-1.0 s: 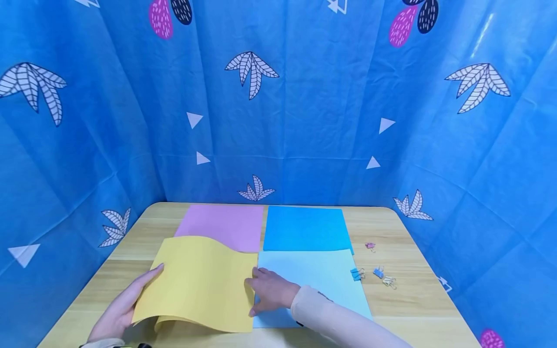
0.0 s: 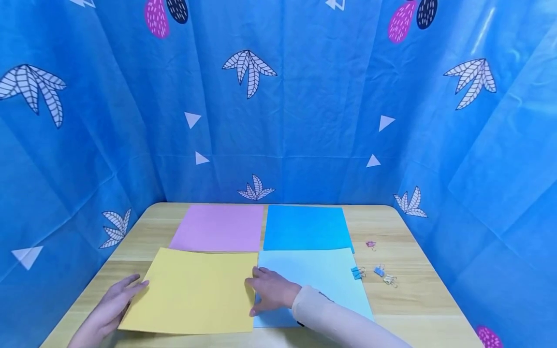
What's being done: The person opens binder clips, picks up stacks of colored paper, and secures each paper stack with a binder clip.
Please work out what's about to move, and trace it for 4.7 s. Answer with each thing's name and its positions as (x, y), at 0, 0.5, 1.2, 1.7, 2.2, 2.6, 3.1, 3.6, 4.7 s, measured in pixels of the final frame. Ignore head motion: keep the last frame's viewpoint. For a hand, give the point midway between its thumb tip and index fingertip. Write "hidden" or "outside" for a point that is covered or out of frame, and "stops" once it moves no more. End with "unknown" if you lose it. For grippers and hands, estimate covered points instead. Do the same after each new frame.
yellow paper stack: (199, 290) (198, 284) (194, 260) (191, 255) (200, 252) (229, 255) (257, 248) (267, 255) (268, 254)
right hand: (243, 303) (244, 287) (248, 254) (245, 254) (255, 246) (280, 245) (304, 245) (315, 255) (381, 267)

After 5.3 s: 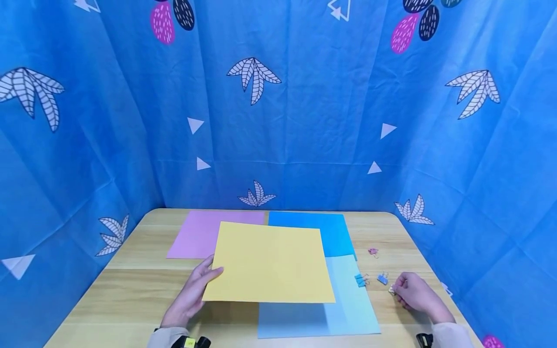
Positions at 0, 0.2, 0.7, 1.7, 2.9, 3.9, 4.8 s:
pale yellow binder clip: (393, 290) (393, 290) (392, 268) (348, 251) (334, 249) (329, 250) (325, 256)
right hand: (393, 291) (396, 290) (394, 272) (350, 250) (335, 247) (330, 250) (326, 256)

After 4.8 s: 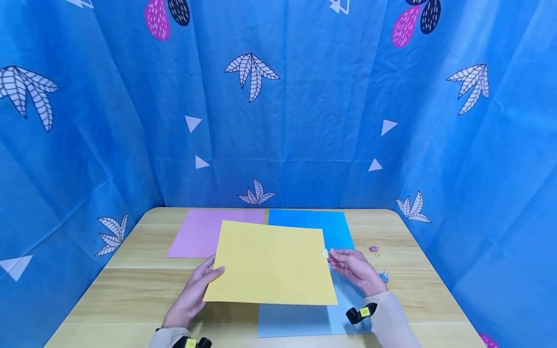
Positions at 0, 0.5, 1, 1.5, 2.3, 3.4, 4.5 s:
yellow paper stack: (272, 262) (271, 260) (271, 260) (270, 260) (268, 270) (217, 298) (215, 301)
pale yellow binder clip: (326, 254) (324, 256) (324, 254) (323, 254) (320, 258) (272, 282) (270, 288)
left hand: (216, 262) (217, 264) (219, 266) (215, 263) (213, 265) (162, 296) (154, 297)
right hand: (326, 254) (324, 255) (325, 253) (326, 251) (320, 255) (270, 282) (269, 285)

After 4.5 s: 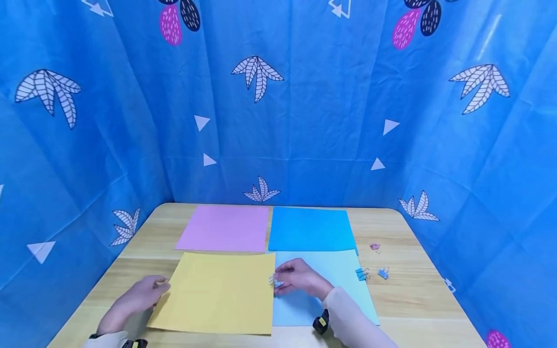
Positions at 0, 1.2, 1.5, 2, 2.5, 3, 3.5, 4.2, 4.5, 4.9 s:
pink paper stack: (226, 228) (226, 228) (226, 228) (209, 219) (211, 218) (216, 212) (223, 204) (227, 211) (226, 214) (219, 212)
left hand: (163, 284) (177, 228) (186, 230) (184, 228) (178, 228) (189, 226) (192, 218) (179, 228) stops
right hand: (271, 277) (258, 234) (258, 235) (254, 235) (255, 235) (256, 235) (254, 237) (251, 243) (253, 239) (257, 235)

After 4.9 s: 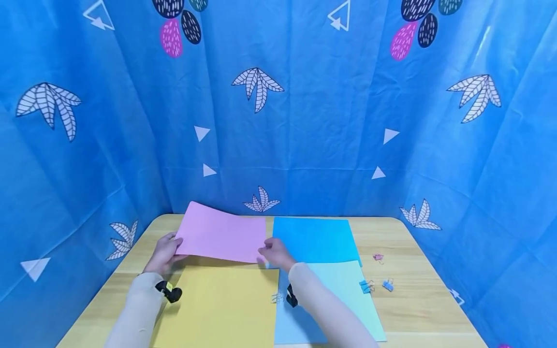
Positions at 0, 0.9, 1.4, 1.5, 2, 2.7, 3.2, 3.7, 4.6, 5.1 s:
pink paper stack: (224, 235) (251, 236) (271, 236) (272, 237) (279, 238) (276, 236) (274, 235) (274, 236) stops
left hand: (175, 237) (202, 234) (221, 239) (224, 239) (231, 239) stops
right hand: (258, 247) (288, 232) (311, 232) (313, 231) (320, 235) (346, 237) (382, 248) (376, 257) (375, 261) (374, 255)

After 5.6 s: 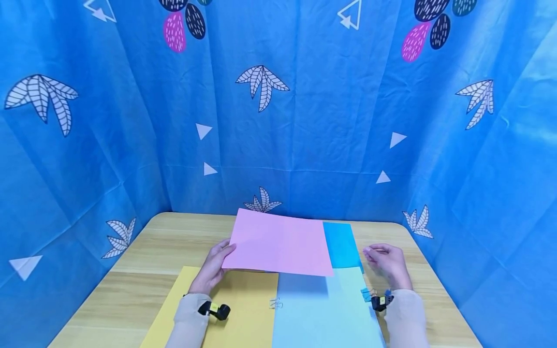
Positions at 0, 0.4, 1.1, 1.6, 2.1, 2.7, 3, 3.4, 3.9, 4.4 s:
pink binder clip: (367, 252) (359, 246) (351, 245) (349, 247) (339, 248) (331, 255) (333, 249) (342, 241) (339, 239) (336, 240)
right hand: (365, 250) (358, 243) (349, 240) (346, 240) (340, 241) (331, 249) (335, 245) (344, 240) stops

